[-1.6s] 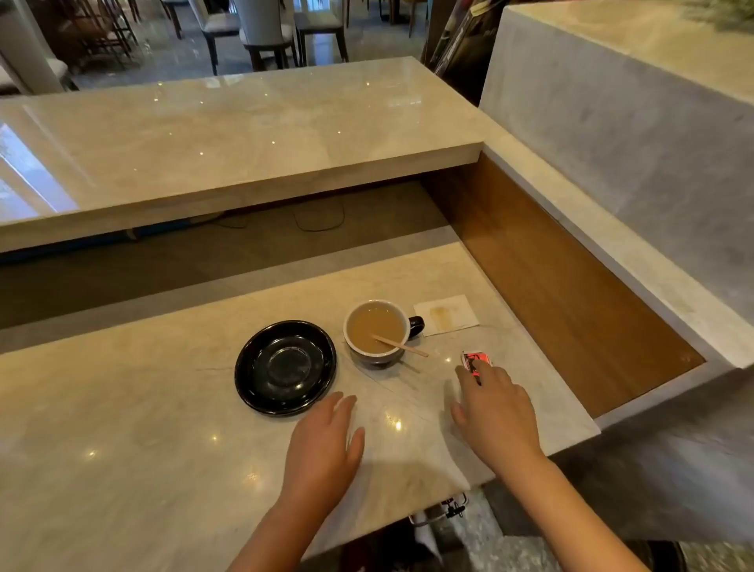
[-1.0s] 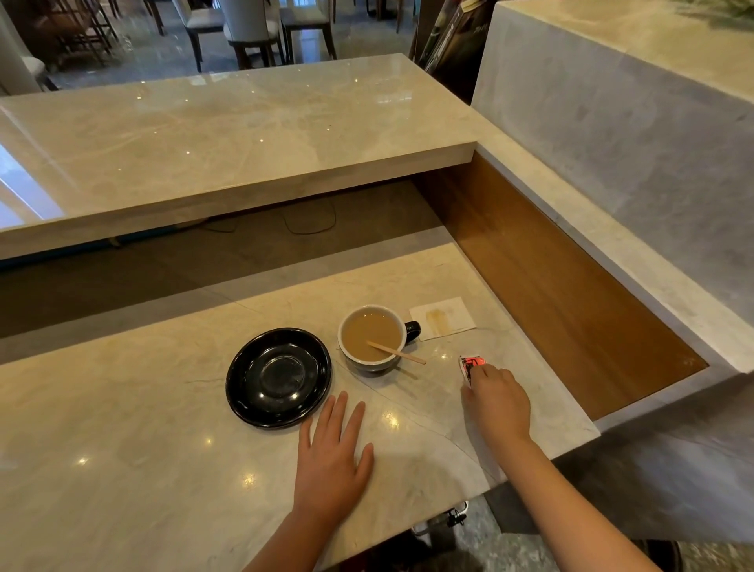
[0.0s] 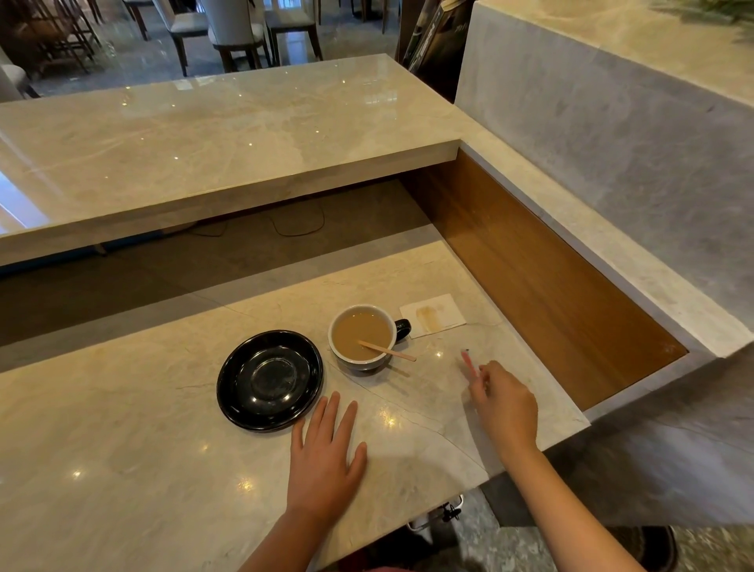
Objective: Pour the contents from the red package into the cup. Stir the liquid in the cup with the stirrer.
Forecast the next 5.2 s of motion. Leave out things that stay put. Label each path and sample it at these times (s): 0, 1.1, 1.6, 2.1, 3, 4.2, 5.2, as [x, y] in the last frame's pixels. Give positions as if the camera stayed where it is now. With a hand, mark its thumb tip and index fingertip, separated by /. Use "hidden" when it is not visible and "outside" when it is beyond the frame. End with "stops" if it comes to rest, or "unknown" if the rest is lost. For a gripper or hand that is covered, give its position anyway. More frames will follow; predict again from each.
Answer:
small red packet: [470, 366] [417, 312] [379, 301] [383, 298] [448, 292] [478, 368] [476, 367]
wooden stirrer: [386, 350] [386, 350] [386, 350] [386, 350] [386, 350] [386, 350] [372, 330]
right hand: [473, 378]/[477, 383] [423, 322]/[429, 301] [393, 303]/[393, 295] [398, 302]/[396, 301] [448, 309]/[447, 305] [477, 393]/[480, 387] [381, 332]/[374, 323]

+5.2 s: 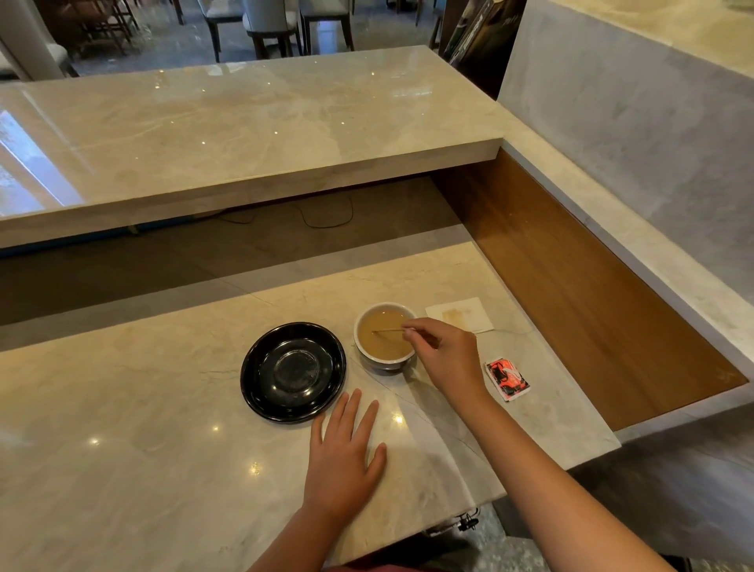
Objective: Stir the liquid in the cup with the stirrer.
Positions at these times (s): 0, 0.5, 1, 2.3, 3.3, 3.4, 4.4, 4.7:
wooden stirrer: [399, 330] [426, 322] [404, 326] [415, 320] [408, 320] [414, 318] [409, 318] [425, 328]
right hand: [409, 333]/[403, 324] [440, 319]/[431, 320] [427, 322]/[417, 319] [433, 316]/[422, 318] [432, 317]/[421, 316] [431, 315]/[420, 316] [429, 314]/[417, 314] [439, 321]/[428, 325]

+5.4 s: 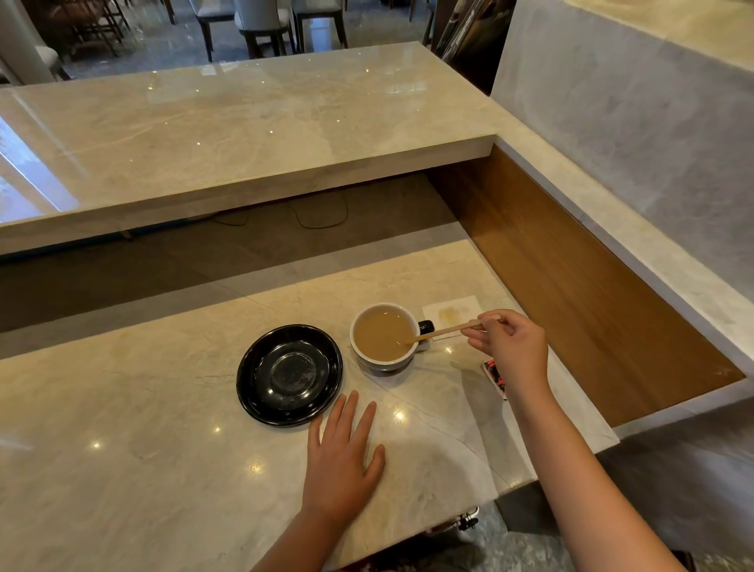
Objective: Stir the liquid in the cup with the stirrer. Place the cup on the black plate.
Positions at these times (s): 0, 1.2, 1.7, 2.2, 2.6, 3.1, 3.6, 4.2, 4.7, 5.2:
black cup with white rim: [384, 337] [384, 337] [384, 337] [384, 337] [379, 338] [357, 337] [284, 355] [275, 364] stops
right hand: [488, 319]/[476, 318] [474, 390]/[464, 371] [465, 390]/[459, 372] [368, 370]/[357, 302] [382, 372]/[356, 305] [354, 375]/[332, 308] [291, 394]/[258, 330] [282, 397]/[250, 341] [289, 402]/[248, 346] [288, 402]/[247, 344]

